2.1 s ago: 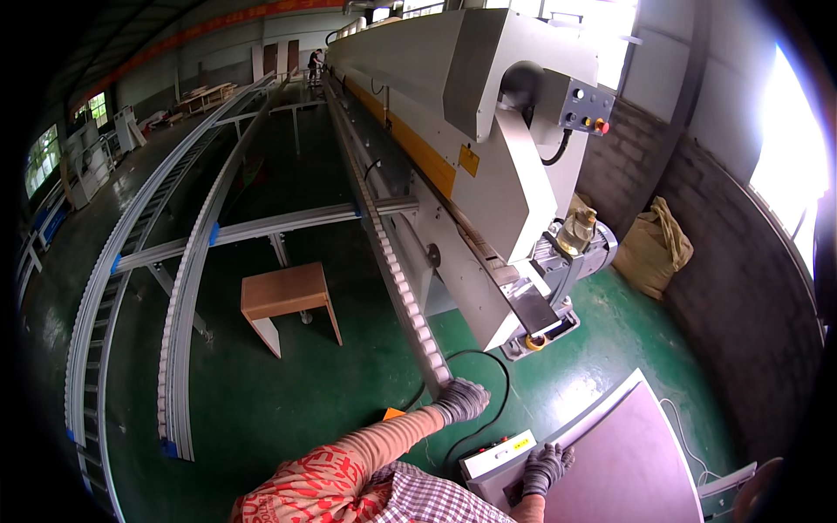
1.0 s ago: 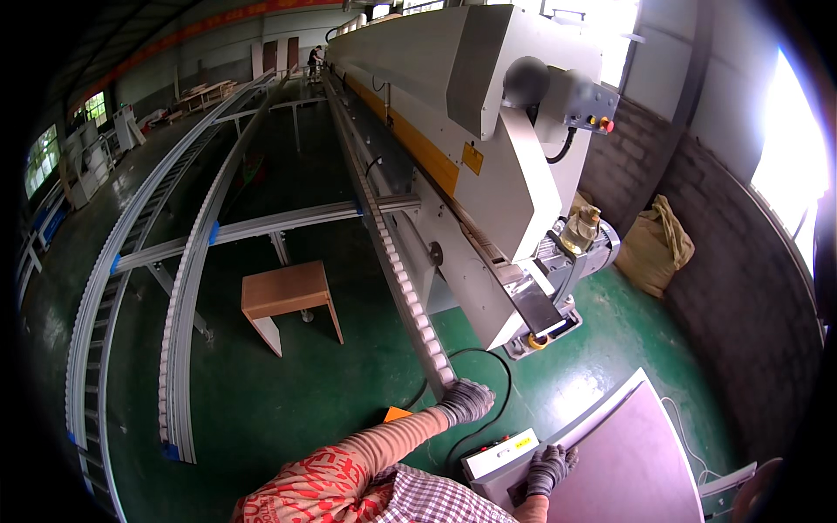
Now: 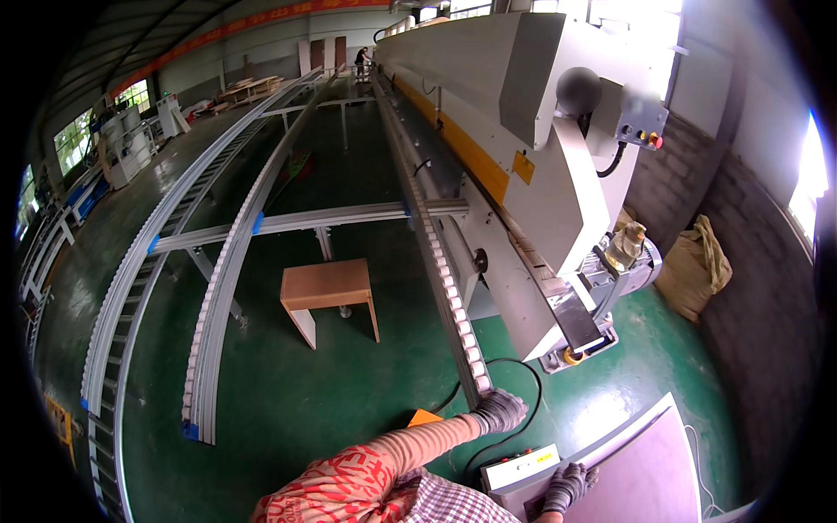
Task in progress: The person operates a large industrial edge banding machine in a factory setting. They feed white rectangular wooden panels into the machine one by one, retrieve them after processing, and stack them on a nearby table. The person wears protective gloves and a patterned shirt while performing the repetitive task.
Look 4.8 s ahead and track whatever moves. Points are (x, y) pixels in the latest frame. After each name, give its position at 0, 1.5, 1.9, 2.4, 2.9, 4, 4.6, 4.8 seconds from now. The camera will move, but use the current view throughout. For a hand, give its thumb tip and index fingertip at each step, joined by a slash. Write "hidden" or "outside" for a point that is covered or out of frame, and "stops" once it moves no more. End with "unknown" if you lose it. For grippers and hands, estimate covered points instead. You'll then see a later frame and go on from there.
left hand: (520, 415)/(515, 411) (518, 421)/(510, 413) (518, 421)/(510, 413) (517, 423)/(509, 414) (518, 424)/(508, 415) (519, 428)/(511, 418) (505, 425)/(502, 411) (505, 423)/(501, 410)
right hand: (558, 472)/(570, 470) (560, 472)/(572, 468) (559, 472)/(571, 467) (560, 472)/(571, 468) (564, 470)/(598, 461) (558, 472)/(592, 466) (568, 474)/(596, 475) (599, 503)/(618, 514)

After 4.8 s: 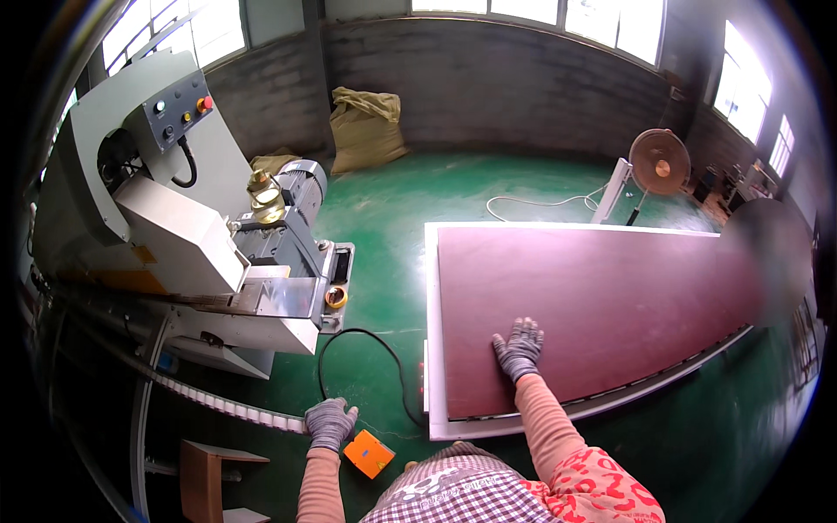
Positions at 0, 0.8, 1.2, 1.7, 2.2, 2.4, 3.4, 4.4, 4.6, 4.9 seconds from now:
right hand: (496, 337)/(522, 318) (541, 348)/(563, 331) (478, 337)/(494, 316) (539, 343)/(563, 327) (472, 357)/(484, 332) (495, 379)/(509, 353) (510, 317)/(483, 306) (499, 332)/(476, 345) (496, 330)/(472, 343) (491, 328)/(472, 340)

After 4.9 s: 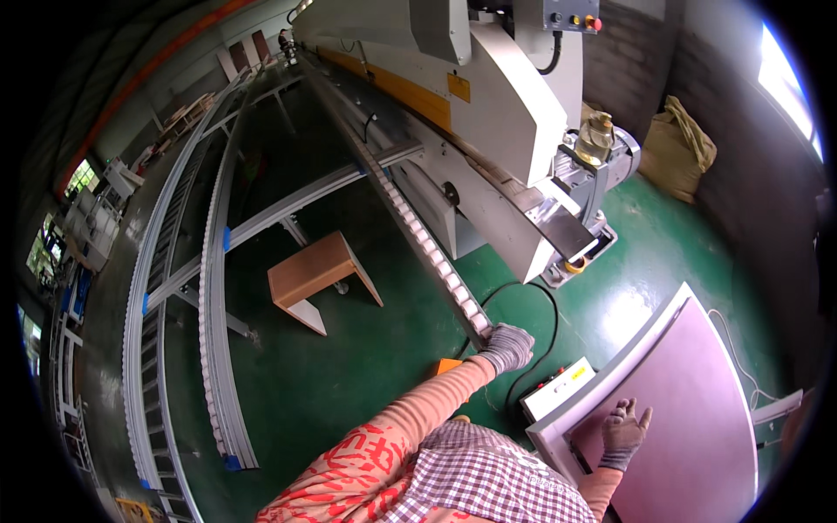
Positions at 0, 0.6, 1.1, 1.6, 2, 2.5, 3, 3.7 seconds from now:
right hand: (651, 407)/(636, 401) (662, 408)/(658, 389) unknown

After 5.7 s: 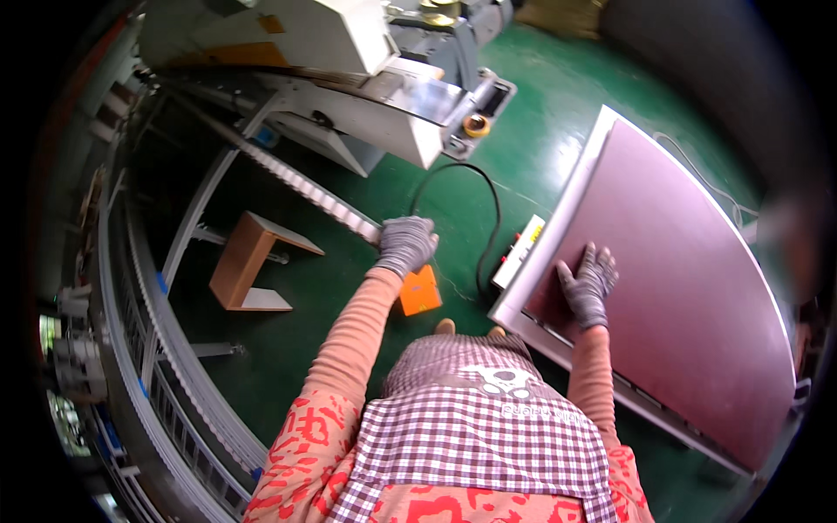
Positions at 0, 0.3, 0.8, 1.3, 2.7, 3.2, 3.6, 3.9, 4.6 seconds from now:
right hand: (561, 265)/(592, 245) (608, 230)/(636, 207) (582, 253)/(605, 236) (577, 254)/(601, 237) (571, 259)/(588, 244) (568, 262)/(584, 247) (566, 275)/(580, 258) (566, 299)/(582, 282) (566, 301)/(583, 286)

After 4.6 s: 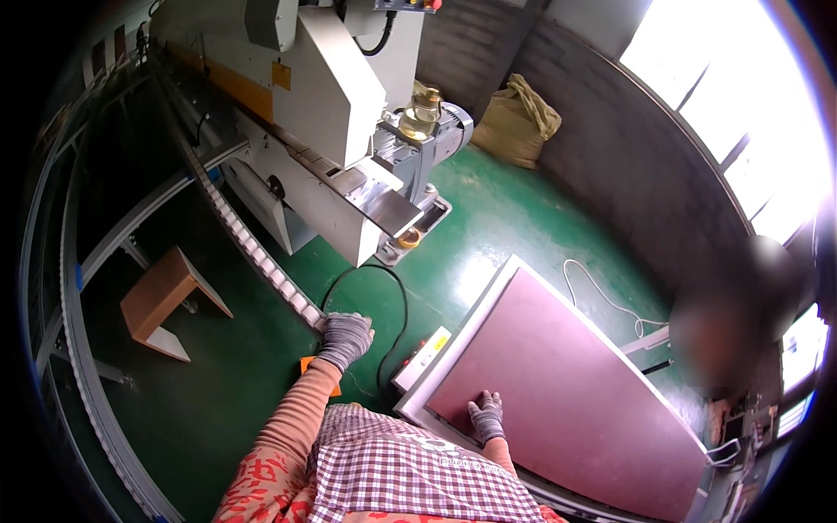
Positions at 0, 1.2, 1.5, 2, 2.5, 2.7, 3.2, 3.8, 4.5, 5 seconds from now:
right hand: (470, 402)/(486, 390) (511, 394)/(490, 397) (509, 389)/(491, 392) (504, 391)/(483, 390) (503, 388)/(478, 387) (515, 377)/(492, 376) (456, 398)/(487, 386) (526, 371)/(503, 360) (507, 388)/(483, 384) (506, 389)/(481, 381)

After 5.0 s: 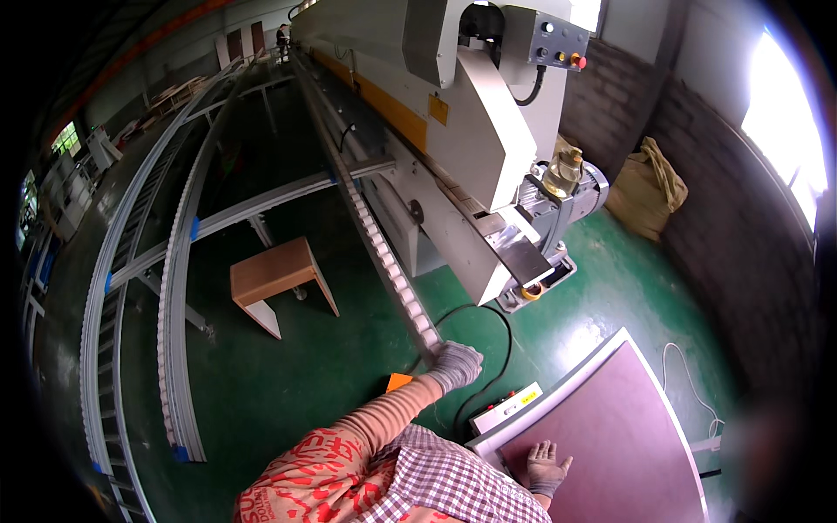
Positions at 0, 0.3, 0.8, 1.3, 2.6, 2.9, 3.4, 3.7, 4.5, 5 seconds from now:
right hand: (575, 456)/(555, 443) (573, 461)/(555, 442) (572, 470)/(557, 449) (574, 472)/(558, 452) (563, 452)/(581, 448) (518, 457)/(547, 451) (564, 466)/(587, 472) (590, 438)/(616, 438) (564, 466)/(588, 464) (532, 466)/(557, 461)

